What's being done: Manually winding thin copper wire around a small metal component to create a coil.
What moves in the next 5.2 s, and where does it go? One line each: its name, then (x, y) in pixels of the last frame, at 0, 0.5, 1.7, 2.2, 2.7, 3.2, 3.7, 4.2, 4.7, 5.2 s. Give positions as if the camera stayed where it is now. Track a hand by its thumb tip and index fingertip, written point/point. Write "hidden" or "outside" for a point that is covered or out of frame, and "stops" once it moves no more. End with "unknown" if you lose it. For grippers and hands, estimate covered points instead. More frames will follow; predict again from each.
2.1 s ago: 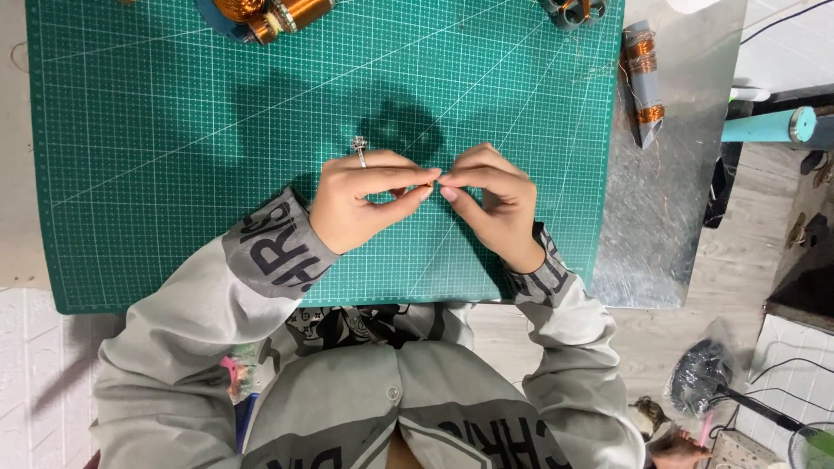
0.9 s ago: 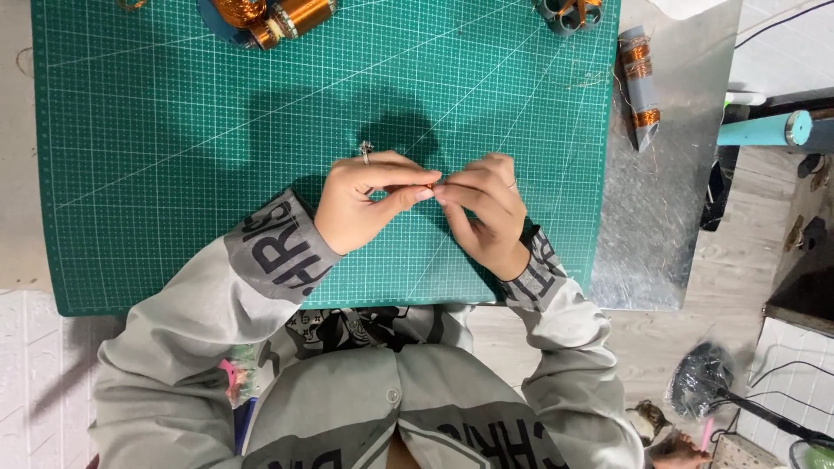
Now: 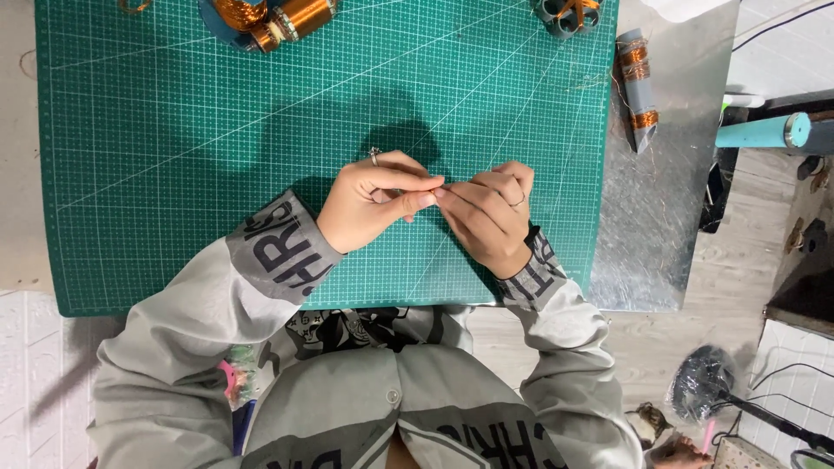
left hand: (432, 198)/(440, 184) (432, 202)/(442, 184) (433, 196)/(442, 192) (435, 199)/(442, 194) (435, 201)/(442, 204) (432, 195)/(438, 198) (426, 191)/(432, 191) (431, 199)/(439, 197) stops
right hand: (436, 185)/(435, 187) (437, 192)/(436, 192) (436, 199)/(440, 201) (439, 196)/(442, 196) (439, 194)/(446, 189) (436, 190)/(446, 188) (438, 193)/(439, 206) (452, 195)/(433, 203) (440, 203)/(433, 204) (447, 206)/(438, 216)

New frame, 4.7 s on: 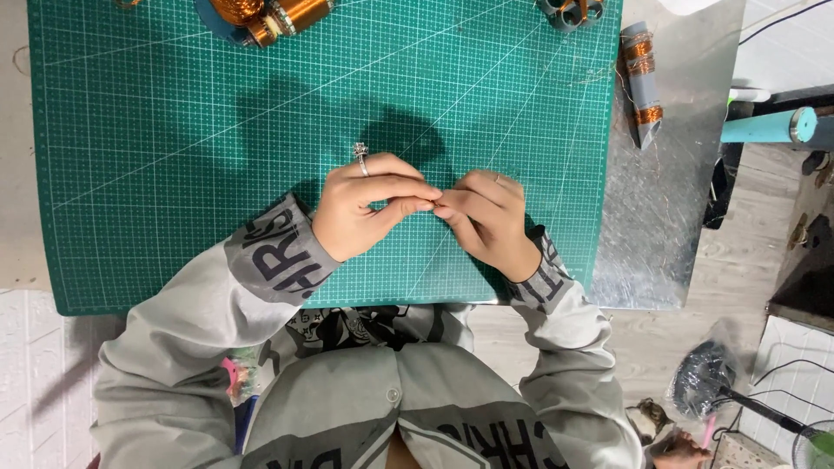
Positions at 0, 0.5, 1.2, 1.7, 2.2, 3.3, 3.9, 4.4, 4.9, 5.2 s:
small copper wire coil component: (435, 202) (435, 203) (436, 219) (436, 209) (436, 199) (435, 217) (437, 216) (437, 212) (434, 208) (433, 206)
left hand: (430, 195)/(438, 195) (430, 199)/(438, 197) (440, 220)/(444, 216) (442, 221)/(447, 222) (432, 196)/(439, 197) (436, 213)/(440, 213) (441, 211)/(446, 209) (441, 211)/(444, 204) (435, 208)/(439, 201) (436, 208)/(437, 201)
right hand: (440, 200)/(432, 201) (447, 203)/(437, 213) (432, 206)/(437, 208) (434, 218)/(447, 224) (434, 198)/(432, 205) (429, 212)/(433, 214) (433, 214)/(438, 214) (433, 210)/(437, 214) (429, 206)/(431, 206) (432, 202)/(439, 181)

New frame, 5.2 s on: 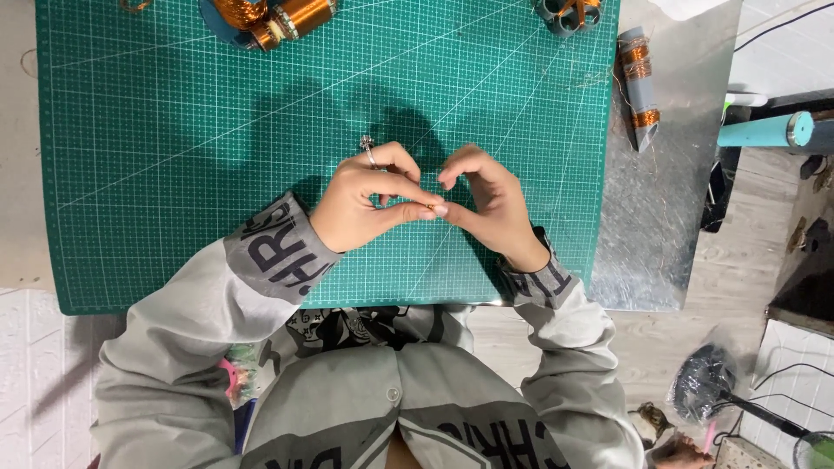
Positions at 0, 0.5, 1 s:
left hand: (436, 208)/(437, 201) (427, 206)/(423, 204) (423, 209)/(416, 207)
right hand: (431, 203)/(439, 181) (421, 200)/(437, 212) (417, 204)/(429, 207)

